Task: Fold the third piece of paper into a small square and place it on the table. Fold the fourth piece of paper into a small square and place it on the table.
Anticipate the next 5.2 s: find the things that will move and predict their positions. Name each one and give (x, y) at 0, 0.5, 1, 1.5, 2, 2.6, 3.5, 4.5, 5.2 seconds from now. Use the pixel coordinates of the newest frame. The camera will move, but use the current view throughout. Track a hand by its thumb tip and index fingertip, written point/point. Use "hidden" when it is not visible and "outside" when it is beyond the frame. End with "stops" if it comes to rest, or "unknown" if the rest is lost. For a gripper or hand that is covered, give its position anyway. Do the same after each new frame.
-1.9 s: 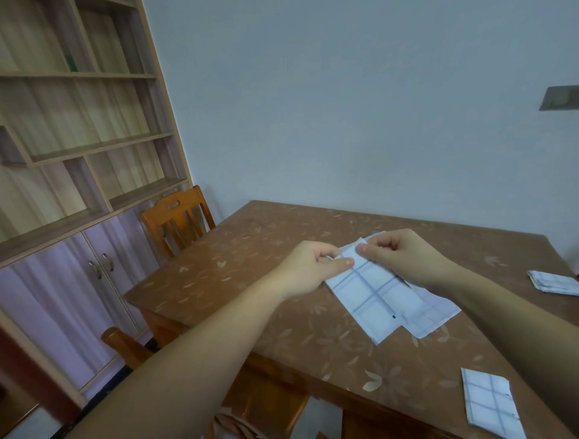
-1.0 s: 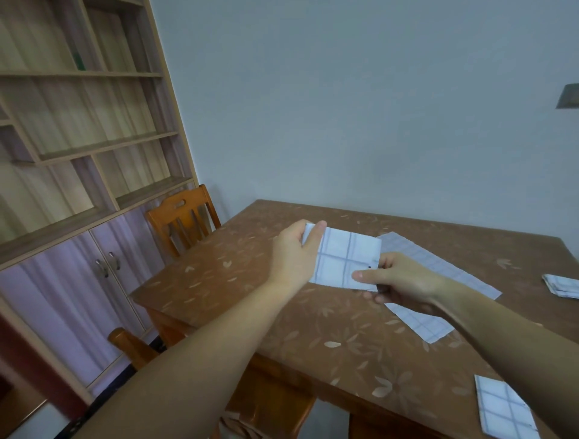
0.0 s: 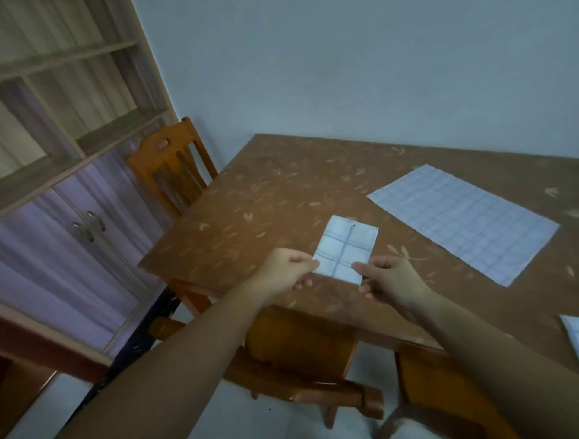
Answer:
white checked paper: (346, 249) (328, 264) (310, 277) (296, 277) stops
white checked paper: (463, 218) (463, 218) (463, 218) (463, 218) (463, 218) (453, 224) (449, 242) (353, 225) (345, 262)
left hand: (318, 261)/(317, 265) (305, 273)/(304, 274) (284, 282)/(286, 280) (288, 243)/(293, 240) (402, 223)/(403, 213) (450, 234)/(437, 215) (433, 229)/(431, 230) (315, 181)/(320, 175) (321, 137)/(306, 157)
right hand: (353, 264)/(354, 273) (334, 283)/(332, 284) (317, 290)/(314, 290) (332, 268)/(328, 268) (457, 246)/(455, 247) (477, 244)/(496, 231) (470, 258)/(471, 270) (382, 188)/(382, 192) (329, 177)/(352, 197)

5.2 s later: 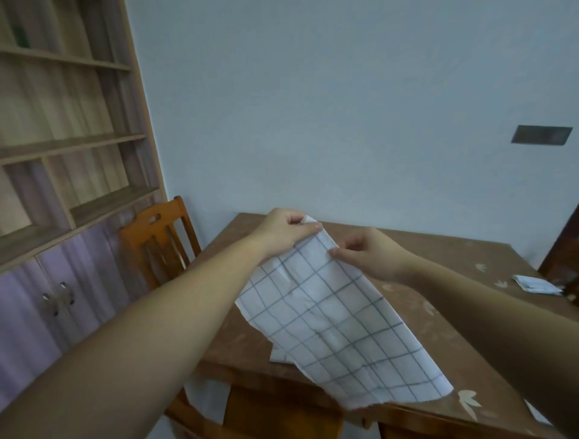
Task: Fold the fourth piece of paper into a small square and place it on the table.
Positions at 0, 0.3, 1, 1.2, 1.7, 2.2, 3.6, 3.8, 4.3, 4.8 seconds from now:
white checked paper: (335, 321) (339, 322) (336, 308) (348, 294) (391, 281) (364, 302) (369, 282) (368, 280) (347, 288) (379, 296)
left hand: (324, 224)/(311, 236) (327, 208)/(328, 228) (321, 188)/(322, 200) (315, 179)/(318, 189) (308, 224)/(342, 256) (333, 247)/(334, 245) (314, 250)/(315, 240) (315, 246)/(317, 241) (333, 234)/(322, 249) (356, 242)/(343, 246)
right hand: (330, 250)/(345, 264) (336, 244)/(357, 260) (355, 289)/(363, 289) (354, 264)/(359, 264) (417, 232)/(417, 238) (418, 266)/(411, 262) (441, 249)/(432, 242) (444, 252)/(432, 248) (410, 301)/(408, 288) (391, 232)/(402, 254)

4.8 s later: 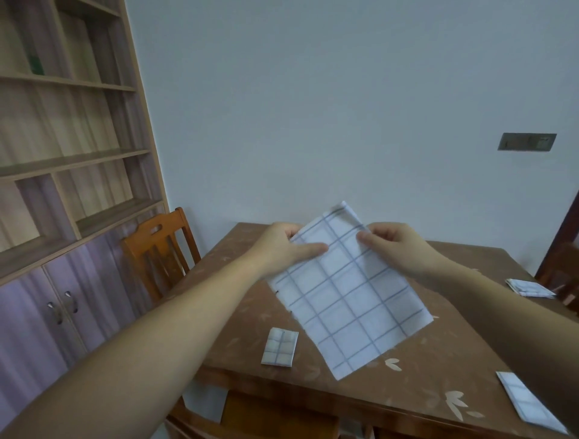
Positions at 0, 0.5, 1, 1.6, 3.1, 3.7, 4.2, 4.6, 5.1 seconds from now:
white checked paper: (349, 291) (356, 255) (350, 264) (352, 256) (358, 250) (354, 249) (346, 260) (349, 258) (348, 244)
left hand: (326, 242)/(316, 246) (326, 223)/(328, 232) (324, 249)/(327, 242) (319, 251)/(323, 243) (342, 255)/(345, 247) (333, 248)/(341, 248) (326, 234)/(341, 247) (332, 250)/(337, 251) (321, 235)/(326, 239)
right hand: (358, 232)/(368, 252) (401, 209)/(406, 232) (376, 254)/(370, 255) (388, 259)/(376, 253) (362, 242)/(357, 252) (368, 252)/(360, 256) (380, 256)/(366, 258) (382, 246)/(361, 238) (355, 271)/(354, 269)

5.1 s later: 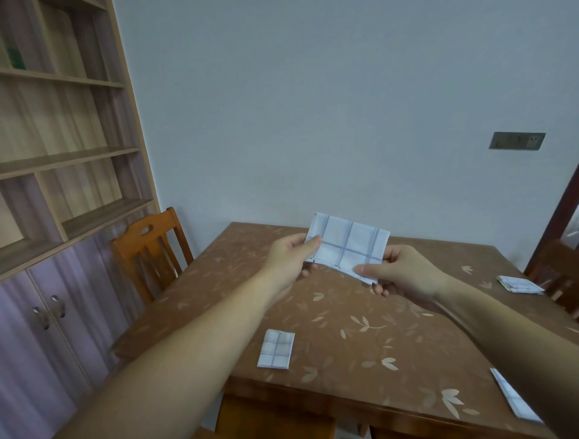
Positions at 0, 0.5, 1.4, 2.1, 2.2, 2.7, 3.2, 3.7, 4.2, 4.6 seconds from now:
white checked paper: (347, 246) (341, 263) (329, 273) (260, 349) (223, 354) (61, 324) (80, 287) (143, 255) (188, 261) (205, 250)
left hand: (320, 237)/(325, 241) (330, 265)/(337, 265) (319, 287)/(319, 291) (243, 361)/(248, 371) (206, 365)/(211, 378) (45, 317)/(64, 323) (72, 283)/(76, 291) (134, 262)/(138, 260) (176, 269)/(181, 266) (194, 260)/(196, 257)
right hand: (355, 274)/(354, 272) (358, 240)/(345, 262) (344, 256)/(341, 276) (269, 329)/(265, 334) (235, 327)/(232, 334) (58, 339)/(60, 348) (83, 296)/(84, 298) (142, 267)/(144, 268) (193, 273)/(194, 273) (212, 262)/(211, 260)

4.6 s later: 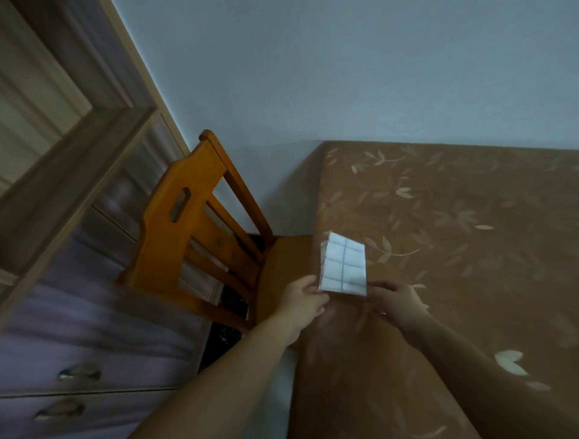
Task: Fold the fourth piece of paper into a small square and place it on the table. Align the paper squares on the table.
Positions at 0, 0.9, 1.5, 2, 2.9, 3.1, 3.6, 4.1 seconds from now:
left hand: (328, 297)/(318, 273) (323, 294)/(314, 279) (318, 279)/(313, 276) (316, 274)/(311, 270) (312, 317)/(308, 287) (343, 398)/(339, 349) outside outside
right hand: (369, 295)/(364, 288) (361, 296)/(362, 278) (352, 282)/(346, 270) (354, 283)/(347, 273) (378, 315)/(381, 288) (417, 410)/(422, 366) outside outside

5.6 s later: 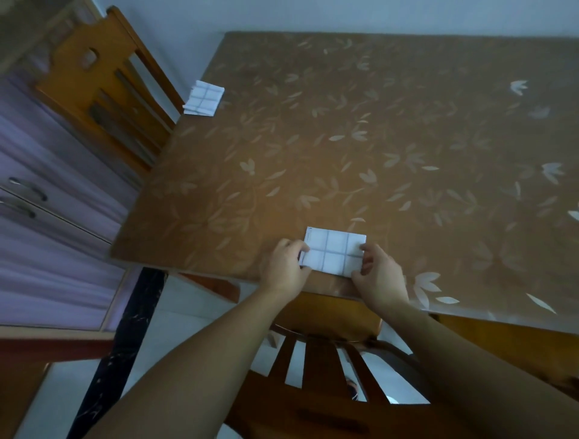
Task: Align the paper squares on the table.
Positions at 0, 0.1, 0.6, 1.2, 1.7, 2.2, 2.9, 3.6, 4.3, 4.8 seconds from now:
white checked paper: (333, 252) (329, 253) (326, 265) stops
left hand: (307, 265)/(308, 249) (303, 267)/(304, 256) (294, 278)/(298, 275) (293, 279)/(296, 278) (292, 269)/(293, 264) (393, 277)/(384, 248) outside outside outside outside
right hand: (358, 270)/(359, 247) (356, 274)/(354, 258) (357, 286)/(353, 278) (357, 288)/(351, 281) (361, 274)/(361, 271) (550, 323)/(565, 296) outside outside outside outside

